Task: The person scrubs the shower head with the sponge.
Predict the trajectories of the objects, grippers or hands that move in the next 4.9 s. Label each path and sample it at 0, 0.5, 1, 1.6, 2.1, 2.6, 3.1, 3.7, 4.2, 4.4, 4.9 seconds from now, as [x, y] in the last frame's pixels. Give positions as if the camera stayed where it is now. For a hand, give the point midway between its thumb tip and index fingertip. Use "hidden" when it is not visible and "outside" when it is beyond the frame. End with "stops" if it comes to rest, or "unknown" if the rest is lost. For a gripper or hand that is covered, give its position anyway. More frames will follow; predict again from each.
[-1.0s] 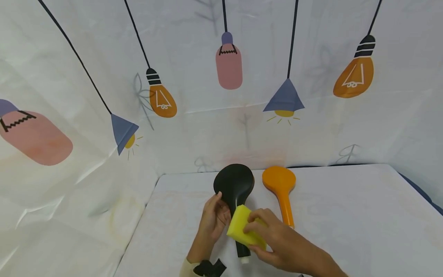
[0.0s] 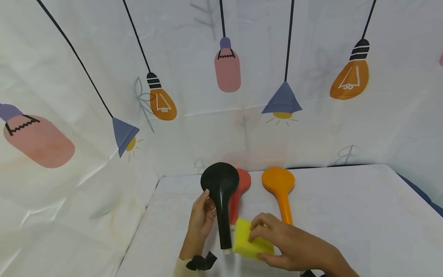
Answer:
black shower head: [221, 197] [211, 201] [200, 205] [202, 200] [204, 202] [201, 202] [199, 201] stops
yellow sponge: [250, 239] [264, 212] [274, 203] [274, 208] stops
left hand: [210, 193] [201, 194] [192, 194] [193, 192] [193, 193] [193, 194] [190, 193] [207, 187] [225, 193] [227, 193] [232, 193]
right hand: [255, 255] [267, 226] [278, 215] [278, 217] [278, 221] stops

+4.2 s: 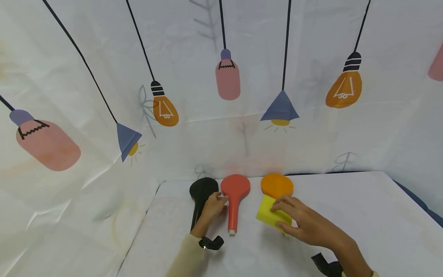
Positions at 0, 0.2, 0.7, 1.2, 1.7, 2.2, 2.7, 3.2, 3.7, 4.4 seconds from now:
red shower head: [235, 199] [235, 199] [235, 199] [237, 203] [243, 204] [246, 212] [249, 210] [251, 213] [257, 218] [256, 217]
yellow sponge: [272, 212] [271, 213] [271, 213] [271, 213] [273, 203] [263, 200] [253, 208] [269, 195] [285, 185] [274, 191]
left hand: [225, 197] [226, 197] [231, 197] [233, 201] [238, 205] [247, 212] [247, 213] [251, 216] [255, 223] [255, 222]
right hand: [276, 223] [275, 223] [275, 224] [275, 223] [277, 215] [264, 212] [254, 224] [272, 206] [290, 195] [277, 201]

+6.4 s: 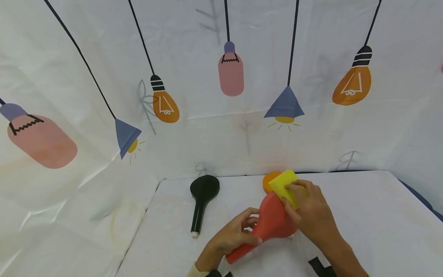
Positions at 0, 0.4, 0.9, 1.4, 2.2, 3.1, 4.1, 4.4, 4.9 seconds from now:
red shower head: [267, 227] [269, 226] [267, 226] [268, 219] [263, 223] [261, 218] [257, 208] [256, 208] [252, 212]
yellow sponge: [286, 187] [294, 184] [283, 189] [254, 212] [272, 194] [287, 186] [254, 207] [252, 208] [267, 196]
left hand: [265, 230] [266, 230] [265, 230] [261, 225] [261, 225] [256, 220] [249, 211] stops
right hand: [290, 197] [297, 193] [284, 198] [255, 226] [276, 207] [289, 197] [254, 222] [254, 224] [271, 210]

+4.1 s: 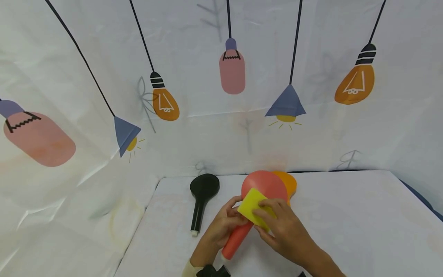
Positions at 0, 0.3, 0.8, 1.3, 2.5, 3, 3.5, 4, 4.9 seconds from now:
red shower head: [258, 208] [257, 207] [253, 211] [258, 214] [244, 207] [245, 203] [243, 205] [249, 197] [251, 211]
yellow sponge: [255, 207] [253, 208] [268, 196] [289, 184] [259, 203] [237, 226] [234, 234] [245, 217] [287, 185]
left hand: [249, 210] [249, 210] [250, 212] [253, 215] [243, 206] [239, 200] [239, 206] [240, 205] [246, 209]
right hand: [255, 223] [255, 224] [272, 210] [292, 194] [260, 217] [239, 243] [238, 251] [251, 232] [293, 195]

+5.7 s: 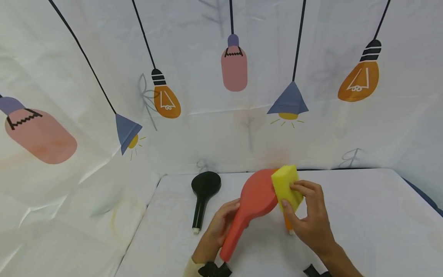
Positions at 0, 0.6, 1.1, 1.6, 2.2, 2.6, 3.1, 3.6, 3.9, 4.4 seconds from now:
red shower head: [251, 207] [244, 200] [251, 207] [264, 224] [264, 222] [263, 197] [249, 227] [264, 217] [263, 215] [261, 214]
yellow sponge: [287, 188] [276, 197] [291, 191] [297, 190] [278, 197] [254, 213] [259, 205] [290, 185] stops
left hand: [246, 204] [241, 198] [247, 202] [261, 224] [268, 230] [259, 229] [258, 218] [257, 210] [262, 218] [259, 214]
right hand: [291, 196] [281, 208] [299, 196] [307, 191] [280, 209] [256, 229] [264, 220] [293, 197] [297, 193] [296, 193]

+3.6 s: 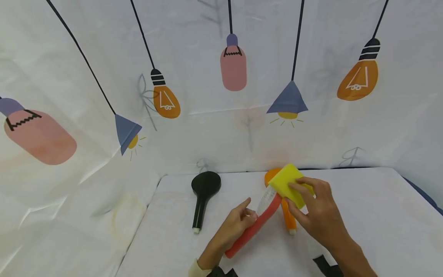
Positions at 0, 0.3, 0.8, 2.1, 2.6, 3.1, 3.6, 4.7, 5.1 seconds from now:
red shower head: [264, 216] [262, 215] [260, 214] [246, 192] [243, 198] [246, 198] [251, 203] [259, 212] [259, 210]
yellow sponge: [289, 184] [294, 182] [292, 183] [250, 215] [245, 238] [250, 221] [269, 199] [272, 195] [264, 203]
left hand: [257, 210] [262, 217] [259, 214] [244, 204] [240, 200] [243, 201] [250, 204] [258, 209] [257, 208]
right hand: [293, 196] [297, 192] [296, 193] [254, 230] [250, 256] [254, 233] [274, 210] [274, 210] [268, 218]

